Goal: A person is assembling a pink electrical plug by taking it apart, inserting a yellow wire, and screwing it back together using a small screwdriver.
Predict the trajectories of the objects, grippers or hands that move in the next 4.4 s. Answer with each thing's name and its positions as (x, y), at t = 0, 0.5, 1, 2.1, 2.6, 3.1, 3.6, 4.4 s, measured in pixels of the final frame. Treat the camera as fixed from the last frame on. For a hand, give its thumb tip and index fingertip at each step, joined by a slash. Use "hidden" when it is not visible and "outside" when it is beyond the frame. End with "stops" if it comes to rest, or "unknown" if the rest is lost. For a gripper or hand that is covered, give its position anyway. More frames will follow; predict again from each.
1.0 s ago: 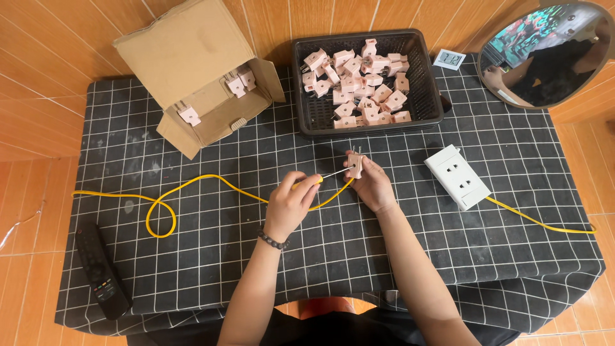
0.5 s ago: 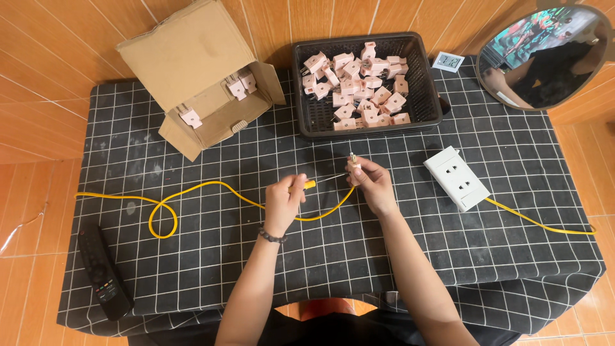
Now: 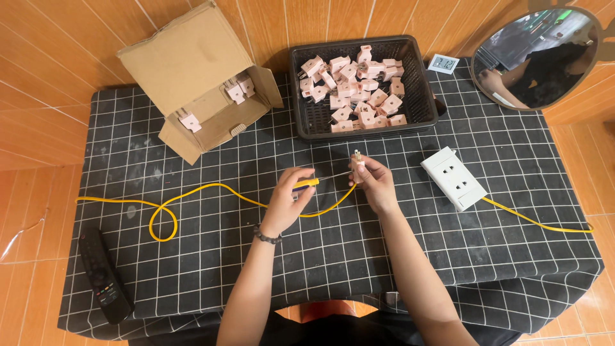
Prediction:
left hand: (313, 188)/(313, 171) (307, 182)/(311, 176) (303, 177)/(309, 182) (301, 175)/(305, 178) (303, 185)/(301, 162) (298, 174)/(304, 176) (314, 186)/(308, 168) (307, 179)/(310, 178)
right hand: (358, 166)/(355, 156) (352, 169)/(352, 156) (349, 170)/(349, 158) (348, 170)/(346, 159) (346, 171)/(344, 159) (347, 170)/(346, 159) (349, 167)/(347, 157) (366, 159)/(364, 161)

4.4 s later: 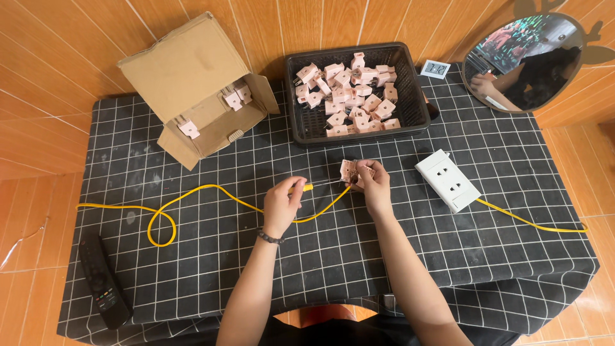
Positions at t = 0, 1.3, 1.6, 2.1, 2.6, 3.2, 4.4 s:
yellow-handled screwdriver: (308, 187) (323, 207) (323, 207) (325, 211) (311, 190) (302, 185) (300, 185)
pink plug casing: (362, 170) (390, 161) stops
pink plug casing half: (348, 171) (371, 169) (372, 167) stops
metal plug prong insert: hidden (343, 159) (343, 159) (348, 166) (346, 168) (343, 170) (343, 173)
left hand: (302, 182)/(305, 181) (322, 203)/(324, 194) (322, 201)/(322, 193) (323, 207)/(327, 197) (314, 195)/(315, 186) (302, 188)/(306, 180) (299, 184)/(302, 177)
right hand: (360, 162)/(359, 164) (357, 169)/(381, 144) (330, 187)/(349, 153) (361, 164)/(352, 162) (359, 165)/(357, 163) (352, 171)/(349, 168) (347, 173)/(347, 171)

